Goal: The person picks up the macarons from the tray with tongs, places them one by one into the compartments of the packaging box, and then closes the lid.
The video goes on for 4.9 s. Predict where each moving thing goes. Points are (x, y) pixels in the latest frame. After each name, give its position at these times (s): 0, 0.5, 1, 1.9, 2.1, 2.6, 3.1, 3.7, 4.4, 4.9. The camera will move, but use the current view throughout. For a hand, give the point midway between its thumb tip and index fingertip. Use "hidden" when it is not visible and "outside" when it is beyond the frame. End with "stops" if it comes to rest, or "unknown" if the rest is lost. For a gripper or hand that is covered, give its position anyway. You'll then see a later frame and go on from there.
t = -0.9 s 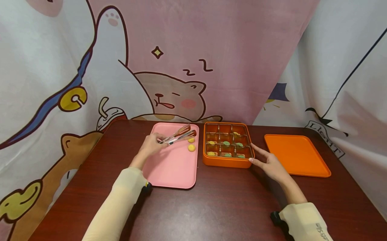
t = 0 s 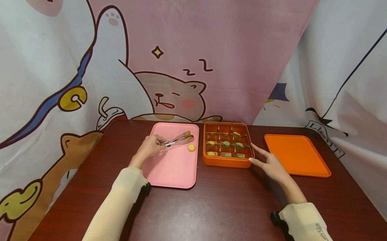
metal tongs: (172, 142) (170, 142) (169, 139) (176, 134) (178, 133) (183, 132) (191, 130) (199, 129) (204, 130) (198, 128)
yellow macaron: (190, 139) (188, 137) (187, 134) (194, 127) (196, 127) (202, 125) (209, 124) (218, 123) (224, 133) (224, 133)
left hand: (170, 145) (169, 145) (170, 142) (176, 137) (178, 136) (184, 133) (192, 132) (200, 131) (204, 132) (198, 130)

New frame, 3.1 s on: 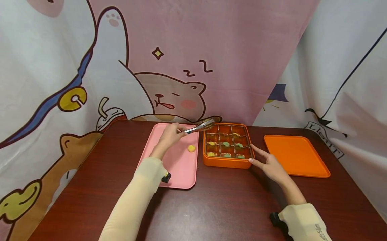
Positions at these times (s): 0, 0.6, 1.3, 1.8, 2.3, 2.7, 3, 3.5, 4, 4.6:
metal tongs: (191, 131) (199, 130) (204, 131) (198, 129) (179, 135) (174, 141) (171, 147) (169, 152) (169, 151) (174, 143)
yellow macaron: (209, 125) (218, 124) (224, 134) stops
yellow macaron: (191, 148) (191, 148) (191, 148) (191, 148) (191, 148) (191, 148) (191, 148) (191, 148) (190, 147) (195, 138)
left hand: (191, 132) (200, 132) (204, 133) (197, 131) (178, 138) (172, 144) (170, 149) (169, 155) (169, 154) (174, 145)

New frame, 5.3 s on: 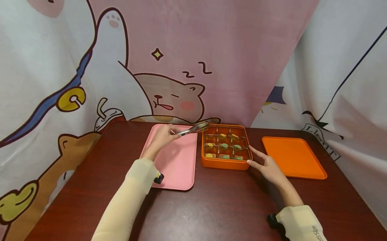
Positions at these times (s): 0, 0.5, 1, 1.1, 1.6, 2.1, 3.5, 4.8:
metal tongs: (184, 133) (191, 132) (192, 132) (192, 132) (194, 132) (194, 130) (164, 141) (137, 158)
yellow macaron: (204, 127) (209, 125) (210, 125) (210, 126) (211, 128) (210, 132) stops
left hand: (186, 134) (191, 134) (192, 134) (192, 134) (194, 135) (193, 133) (162, 143) (136, 161)

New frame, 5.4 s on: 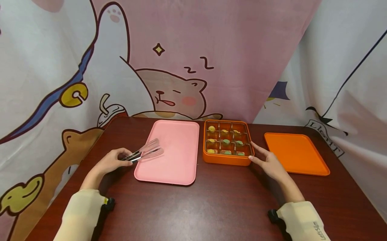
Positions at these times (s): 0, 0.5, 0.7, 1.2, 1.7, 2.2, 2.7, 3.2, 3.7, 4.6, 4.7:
left hand: (136, 160) (137, 155) (138, 152) (145, 146) (157, 142) (173, 138) (198, 137) (226, 140) (253, 147) (282, 163) (281, 164)

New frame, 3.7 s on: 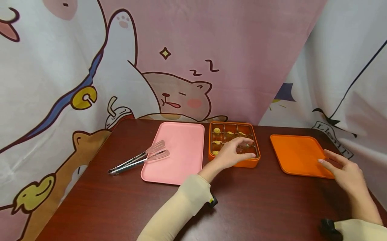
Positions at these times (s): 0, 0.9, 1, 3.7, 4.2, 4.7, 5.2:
orange box lid: (302, 156) (302, 156) (302, 156) (286, 145) (266, 129) (257, 126) (241, 139)
left hand: (259, 149) (289, 164) (288, 165) (257, 151) (238, 137) (223, 131) (215, 130)
right hand: (329, 155) (341, 165) (341, 166) (322, 160) (302, 144) (287, 137) (275, 133)

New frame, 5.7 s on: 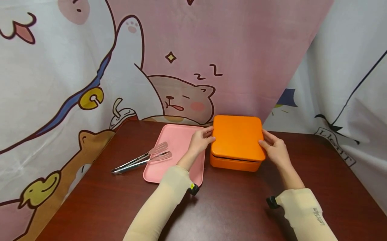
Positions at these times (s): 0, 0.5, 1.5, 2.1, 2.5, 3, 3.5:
orange box lid: (238, 137) (236, 139) (235, 142) (234, 141) (234, 143) (233, 149) (234, 151)
orange compartment box: (236, 163) (236, 163) (236, 163) (236, 163) (234, 166) (234, 173) (235, 175)
left hand: (219, 132) (219, 135) (218, 138) (219, 137) (218, 140) (217, 145) (214, 142)
right hand: (266, 134) (263, 137) (261, 141) (261, 139) (260, 142) (259, 147) (262, 145)

